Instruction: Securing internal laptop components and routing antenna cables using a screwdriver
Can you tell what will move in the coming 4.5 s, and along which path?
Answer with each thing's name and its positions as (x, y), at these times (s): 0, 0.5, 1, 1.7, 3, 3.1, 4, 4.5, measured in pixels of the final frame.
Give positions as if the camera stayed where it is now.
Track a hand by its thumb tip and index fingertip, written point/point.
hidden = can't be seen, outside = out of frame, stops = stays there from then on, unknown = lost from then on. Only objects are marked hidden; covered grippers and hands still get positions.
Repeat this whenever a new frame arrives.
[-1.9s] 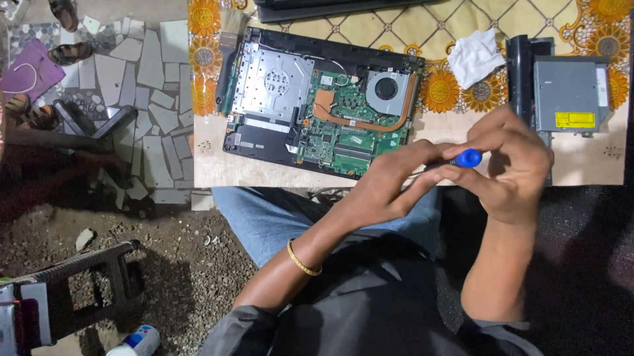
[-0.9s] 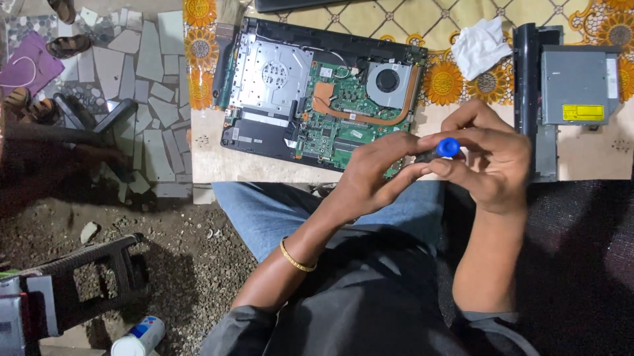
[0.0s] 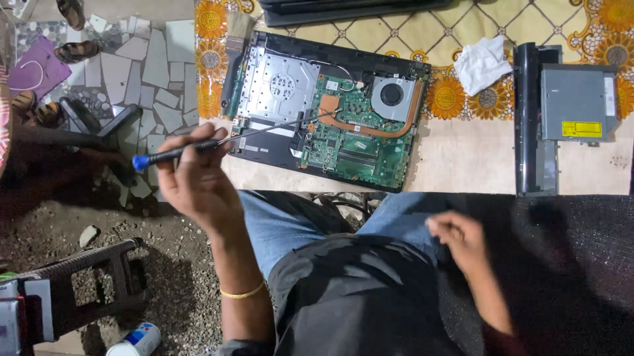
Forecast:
black screwdriver with blue cap: (218, 143) (218, 161) (204, 152) (210, 123) (214, 115) (215, 111) (242, 103) (244, 104)
left hand: (188, 150)/(183, 141) (192, 173)/(191, 165) (183, 165)/(184, 158) (183, 132)/(180, 124) (207, 116)/(198, 108) (211, 112)/(199, 102) (251, 106)/(249, 95) (253, 106)/(251, 95)
right hand: (435, 224)/(432, 218) (444, 304)/(435, 288) (438, 285)/(435, 276) (452, 305)/(444, 291) (446, 274)/(436, 271) (446, 282)/(438, 272) (442, 271)/(433, 287) (439, 271)/(436, 285)

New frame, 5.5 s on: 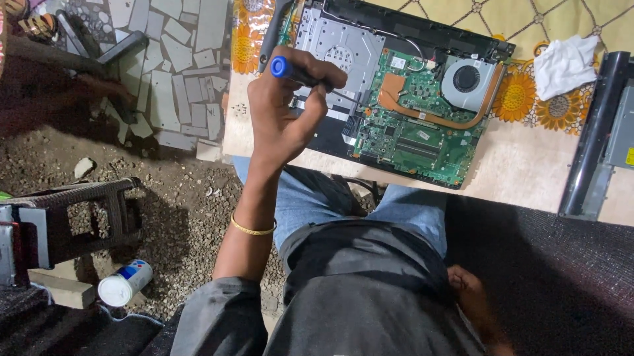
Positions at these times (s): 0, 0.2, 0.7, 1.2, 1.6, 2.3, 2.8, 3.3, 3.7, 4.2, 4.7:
black screwdriver with blue cap: (313, 83) (310, 87) (308, 100) (309, 103) (317, 101) (406, 62) (406, 53) (416, 54) (410, 75) (403, 62) (380, 73)
left hand: (324, 85)/(317, 76) (319, 90)/(313, 80) (313, 103)/(309, 95) (316, 108)/(309, 100) (325, 103)/(322, 95) (418, 100)/(408, 39) (403, 71)/(388, 63) (404, 78)/(414, 65) (403, 98)/(419, 64) (407, 85)/(408, 47) (387, 90)/(387, 55)
right hand: (450, 275)/(444, 281) (445, 279)/(449, 284) (446, 282)/(447, 283) (448, 278)/(444, 280) (451, 272)/(443, 276) (393, 48)/(419, 26) (365, 50)/(394, 32) (404, 58)/(399, 33) (412, 83)/(400, 57) (388, 52)/(429, 39) (387, 72)/(389, 48)

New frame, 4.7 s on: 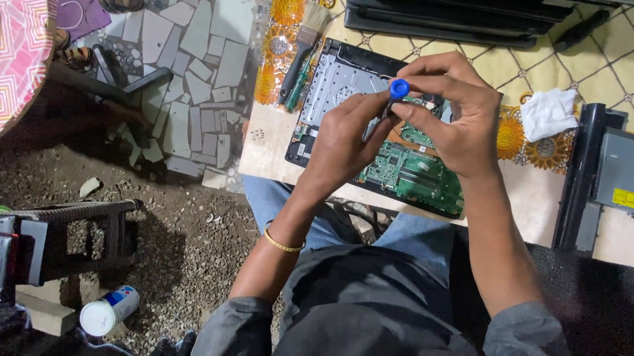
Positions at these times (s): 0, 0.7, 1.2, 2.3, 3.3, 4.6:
black screwdriver with blue cap: (389, 104) (386, 107) (351, 84) (402, 101) (402, 100) (339, 107)
left hand: (395, 120)/(395, 91) (394, 117)/(398, 107) (365, 92)/(360, 83) (406, 118)/(403, 123) (399, 113)/(415, 92) (352, 112)/(350, 96)
right hand: (396, 102)/(398, 83) (446, 166)/(442, 164) (451, 168)/(447, 164) (414, 87)/(390, 69) (398, 103)/(401, 84) (444, 130)/(442, 133)

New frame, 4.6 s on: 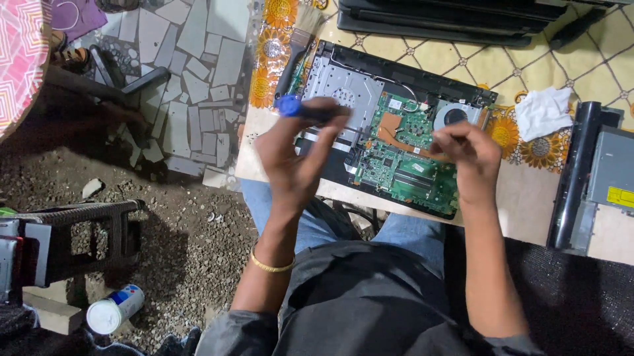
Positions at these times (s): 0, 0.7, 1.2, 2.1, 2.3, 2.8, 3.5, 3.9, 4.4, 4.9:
black screwdriver with blue cap: (327, 119) (317, 181) (337, 188) (345, 195) (342, 194) (343, 197) (357, 233) (358, 231) (366, 230) (359, 237)
left hand: (339, 124)/(337, 107) (309, 179)/(305, 174) (324, 188)/(320, 182) (332, 195)/(329, 189) (328, 194)/(325, 187) (329, 197)/(326, 192) (356, 247)/(364, 250) (362, 245)/(367, 251) (367, 249)/(375, 252) (361, 249)/(368, 252)
right hand: (436, 134)/(434, 136) (413, 173)/(405, 157) (416, 173)/(413, 165) (436, 178)/(428, 179) (432, 180)/(425, 180) (423, 185)/(419, 184) (430, 198)/(420, 196) (430, 195)/(418, 193) (391, 213)/(382, 205) (384, 218)/(375, 216)

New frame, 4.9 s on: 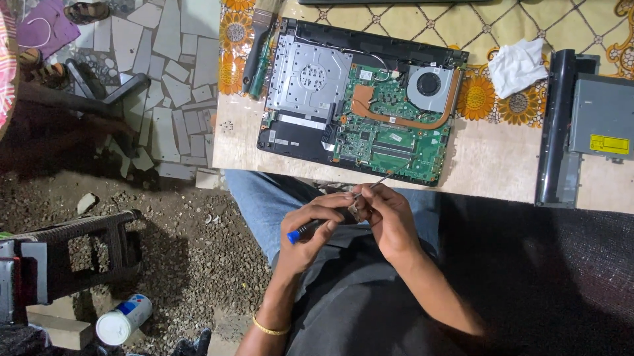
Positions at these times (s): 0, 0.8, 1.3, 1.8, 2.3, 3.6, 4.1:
black screwdriver with blue cap: (340, 211) (329, 208) (336, 186) (326, 160) (343, 168) (435, 167) (407, 167)
left hand: (337, 219)/(345, 221) (320, 223)/(326, 213) (322, 197)/(327, 190) (322, 165)/(327, 158) (336, 180)/(344, 169) (415, 182)/(428, 178) (391, 181)/(402, 173)
right hand: (366, 191)/(357, 190) (377, 181)/(375, 166) (422, 158)/(409, 151) (478, 146)/(480, 137) (525, 183)/(581, 172) (522, 169)/(533, 162) (490, 125)/(494, 116)

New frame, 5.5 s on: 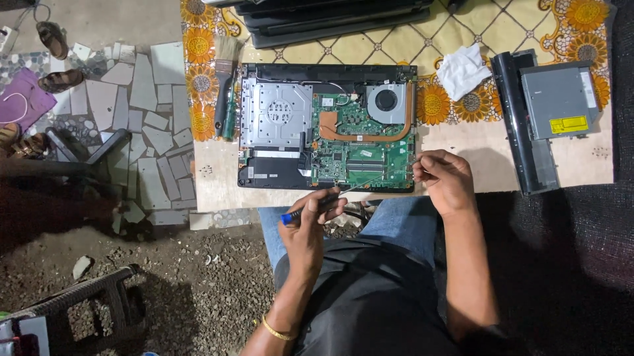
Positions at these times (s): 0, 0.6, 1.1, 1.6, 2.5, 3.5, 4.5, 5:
black screwdriver with blue cap: (335, 197) (330, 191) (354, 144) (398, 163) (450, 166) (454, 175) (459, 170) (456, 167)
left hand: (314, 201)/(327, 193) (314, 190)/(330, 186) (376, 134)/(377, 137) (418, 159)/(415, 160) (450, 180)/(455, 168) (454, 189)/(450, 172) (455, 183)/(472, 163) (446, 179)/(472, 157)
right hand: (424, 160)/(421, 156) (386, 177)/(382, 174) (413, 172)/(419, 163) (412, 174)/(420, 166) (474, 171)/(466, 143) (451, 178)/(471, 160) (452, 177)/(460, 142) (458, 174)/(463, 159)

